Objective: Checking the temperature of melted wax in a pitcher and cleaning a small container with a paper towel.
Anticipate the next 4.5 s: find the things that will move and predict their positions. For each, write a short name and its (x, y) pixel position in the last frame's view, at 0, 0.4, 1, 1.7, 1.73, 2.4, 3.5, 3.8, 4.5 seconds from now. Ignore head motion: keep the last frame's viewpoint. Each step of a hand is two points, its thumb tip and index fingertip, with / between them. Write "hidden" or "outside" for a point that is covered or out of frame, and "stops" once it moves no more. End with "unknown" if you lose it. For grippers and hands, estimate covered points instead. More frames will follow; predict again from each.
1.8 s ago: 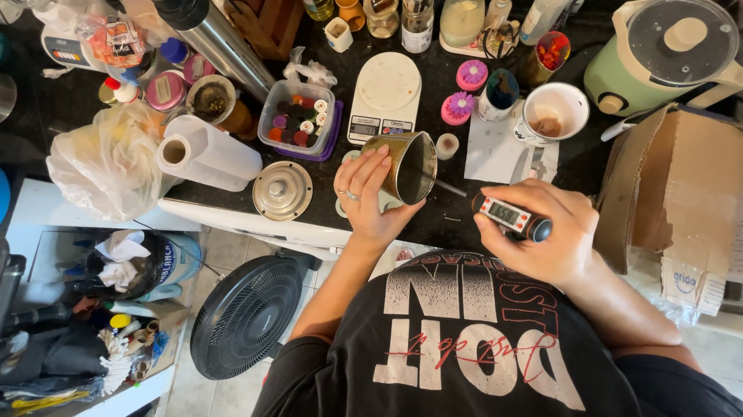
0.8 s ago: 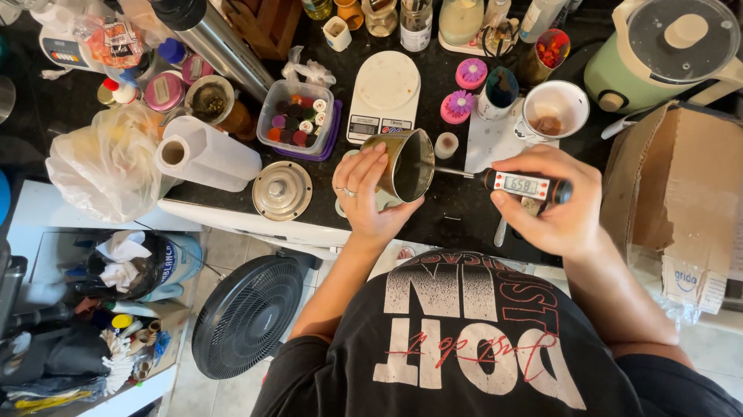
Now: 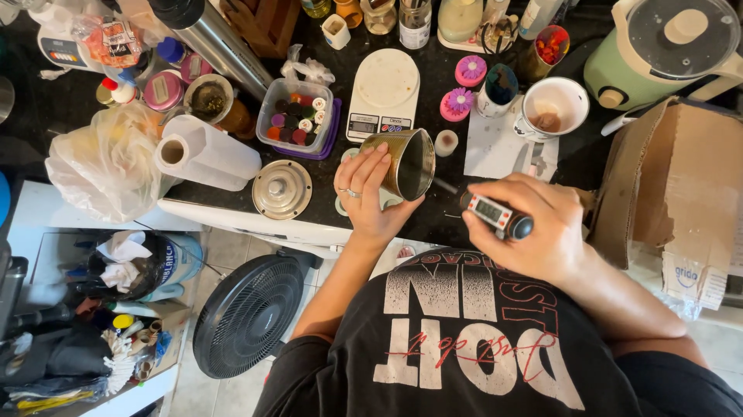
metal wax can: (402, 163) (404, 162) (400, 162) (399, 160) (399, 160) (402, 161) (472, 178) (482, 185) (480, 187)
digital probe thermometer: (491, 212) (493, 207) (512, 205) (515, 188) (515, 188) (486, 222) (516, 124) (515, 129) (521, 131)
left hand: (427, 177)/(388, 157) (429, 178)/(390, 158) (428, 177)/(384, 156) (428, 174)/(382, 155) (428, 174)/(382, 155) (427, 178)/(388, 159) (482, 193)/(464, 164) (490, 202)/(472, 176) (413, 188)/(408, 171)
right hand: (475, 212)/(470, 186) (471, 206)/(472, 181) (484, 209)/(482, 186) (486, 198)/(488, 174) (485, 199)/(488, 174) (469, 221)/(464, 197) (507, 139)/(501, 127) (506, 143)/(505, 135) (499, 134)/(500, 132)

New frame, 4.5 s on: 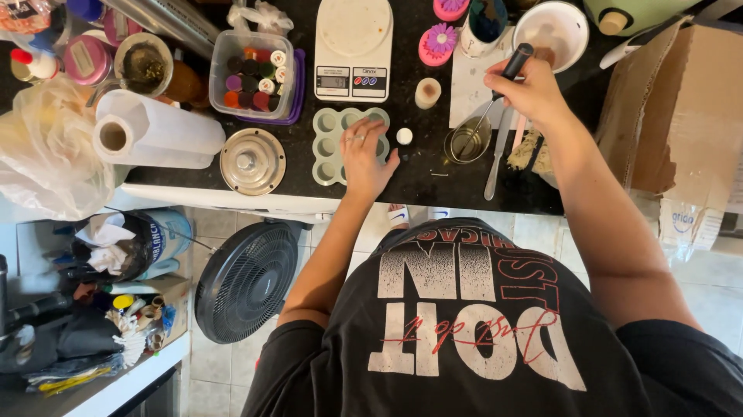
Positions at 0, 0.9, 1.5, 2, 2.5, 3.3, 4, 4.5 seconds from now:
small blue dye bottle: (404, 139) (404, 140) (414, 129) (426, 124) (410, 142) stops
white bottle cap: (404, 136) (404, 137) (414, 125) (422, 118) (410, 140) stops
paper towel roll: (157, 132) (157, 132) (157, 132) (157, 132) (157, 132) (129, 179) (244, 202) (152, 150)
paper towel sheet: hidden hidden hidden hidden hidden hidden (481, 35) (494, 63)
black wick trimmer scissors: (533, 158) (533, 158) (537, 153) (495, 149) (480, 188) stops
left hand: (393, 148)/(386, 130) (404, 146)/(404, 129) (419, 138)/(411, 117) (426, 132)/(422, 107) (402, 152)/(390, 120) (126, 194)/(93, 200) (222, 203)/(193, 194) (155, 149)/(141, 162)
right hand: (484, 78)/(485, 75) (540, 84)/(555, 77) (520, 169)/(530, 180) (482, 173)/(495, 182) (473, 148)/(486, 146) (324, 175)/(322, 164) (542, 9)/(592, 5) (548, 66)/(582, 16)

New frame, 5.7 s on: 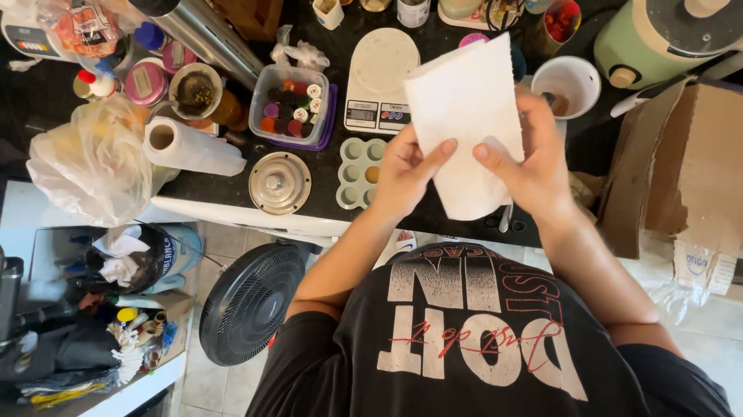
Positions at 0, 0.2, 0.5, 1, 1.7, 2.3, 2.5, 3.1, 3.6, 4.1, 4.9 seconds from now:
small blue dye bottle: (434, 171) (434, 171) (441, 172) (459, 156) (452, 160) (447, 155) (448, 155) (451, 153) (450, 158) (452, 159) (451, 182)
white bottle cap: (434, 169) (434, 169) (441, 170) (457, 153) (451, 158) (445, 153) (444, 153) (447, 151) (447, 156) (449, 157) (447, 180)
paper towel sheet: (468, 125) (511, 119) (535, 135) (457, 132) (443, 138) (456, 136) (476, 138) (473, 158) (488, 162) (464, 145) (449, 164)
left hand: (453, 143)/(445, 130) (471, 175)/(465, 134) (434, 180)/(440, 162) (465, 166)/(455, 144) (459, 156)/(441, 149) (448, 161)/(438, 142) (450, 167)/(441, 138) (459, 163)/(439, 143) (459, 170)/(439, 143) (456, 171)/(443, 144) (446, 199)/(434, 144)
right hand: (473, 141)/(501, 100) (517, 124)/(543, 106) (537, 140)/(562, 127) (495, 131)/(466, 143) (447, 147)/(459, 138) (476, 127)/(478, 131) (494, 126)/(493, 122) (460, 160)/(459, 148) (486, 149)/(476, 149) (472, 132)/(473, 130) (451, 190)/(465, 179)

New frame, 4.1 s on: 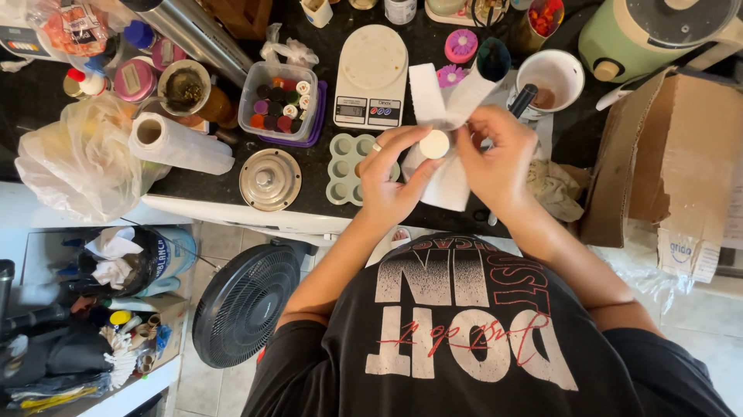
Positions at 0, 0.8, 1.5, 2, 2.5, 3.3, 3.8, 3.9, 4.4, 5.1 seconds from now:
small blue dye bottle: (438, 146) (437, 170) (428, 165) (428, 165) (428, 171) (424, 164) (421, 159) (420, 159) (422, 153) (391, 131)
white bottle cap: (434, 144) (434, 167) (425, 162) (425, 163) (425, 170) (419, 160) (415, 154) (411, 152) (419, 151) (385, 129)
paper towel sheet: (450, 133) (433, 150) (427, 146) (430, 154) (427, 158) (431, 169) (454, 138) (454, 137) (441, 150) (567, 126)
left hand: (442, 158)/(427, 130) (433, 187)/(420, 132) (426, 179)/(409, 129) (430, 181)/(410, 135) (431, 188)/(413, 139) (434, 184)/(414, 133) (424, 171)/(415, 136) (425, 171)/(415, 131) (429, 158)/(418, 135) (391, 139)/(386, 117)
right hand: (458, 120)/(459, 118) (437, 176)/(451, 165) (430, 163)/(437, 150) (435, 164)/(443, 154) (433, 172)/(440, 164) (436, 171)/(443, 165) (456, 138)/(476, 134) (457, 138)/(469, 138) (438, 149)/(444, 145) (568, 140)/(574, 139)

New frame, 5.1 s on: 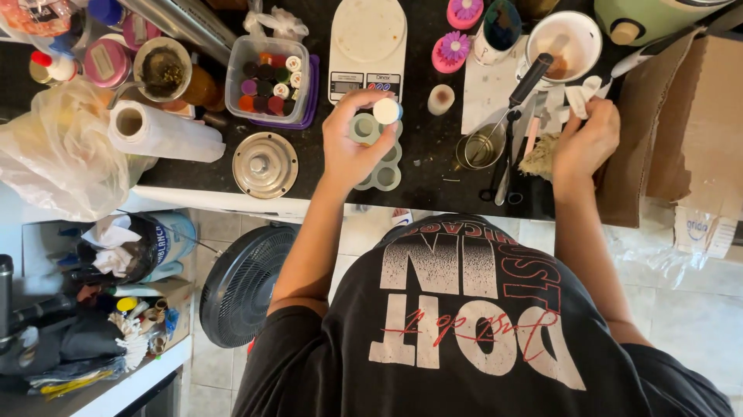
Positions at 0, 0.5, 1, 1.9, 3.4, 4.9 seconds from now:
small blue dye bottle: (392, 114) (410, 121) (458, 144) (472, 140) (506, 137) (507, 151)
white bottle cap: (385, 111) (404, 118) (449, 138) (469, 136) (500, 136) (459, 150)
paper towel sheet: (580, 97) (575, 104) (594, 104) stops
left hand: (392, 122)/(387, 99) (410, 129)/(404, 107) (458, 156)/(459, 119) (475, 156)/(470, 105) (506, 151)/(503, 119) (462, 160)/(463, 139)
right hand: (580, 112)/(588, 111) (548, 135)/(591, 106) (469, 148)/(450, 127) (461, 151)/(466, 123) (495, 149)/(509, 128) (502, 153)/(507, 137)

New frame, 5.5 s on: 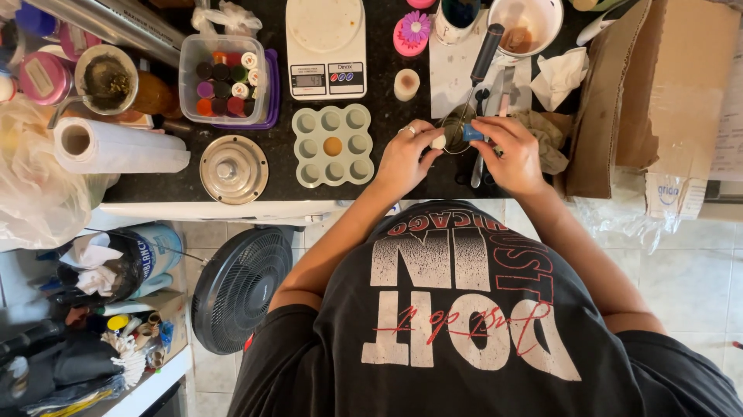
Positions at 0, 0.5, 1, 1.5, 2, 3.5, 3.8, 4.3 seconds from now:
small blue dye bottle: (476, 133) (480, 133) (483, 133) (483, 133) (493, 129) (460, 172) (456, 151) (408, 139)
white bottle cap: (438, 141) (439, 141) (441, 140) (442, 140) (439, 136) (454, 166) (449, 146) (407, 135)
left hand: (439, 147)/(442, 131) (441, 148)/(444, 131) (444, 147)/(448, 128) (445, 147)/(450, 128) (442, 144)/(446, 123) (454, 177)/(467, 159) (450, 159)/(459, 133) (402, 142)/(413, 126)
right hand: (474, 136)/(474, 119) (479, 137)/(479, 119) (481, 138)/(484, 120) (483, 137)/(484, 120) (491, 139)/(502, 115) (468, 155)/(450, 171) (465, 154)/(448, 149) (540, 92)/(564, 66)

